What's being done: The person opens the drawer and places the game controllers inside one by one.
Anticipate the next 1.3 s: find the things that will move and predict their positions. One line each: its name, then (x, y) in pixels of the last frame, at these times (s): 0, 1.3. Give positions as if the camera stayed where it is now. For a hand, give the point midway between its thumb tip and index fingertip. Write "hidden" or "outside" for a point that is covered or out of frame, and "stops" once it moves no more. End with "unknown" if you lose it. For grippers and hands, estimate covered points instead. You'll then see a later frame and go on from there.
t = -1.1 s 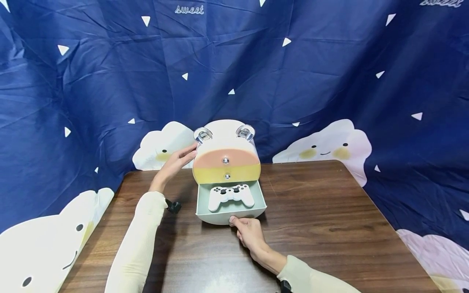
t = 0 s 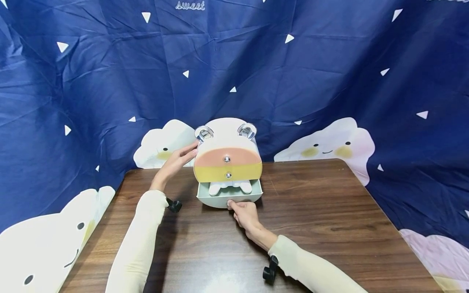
mint green drawer: (229, 196) (228, 187)
right hand: (233, 205) (233, 191)

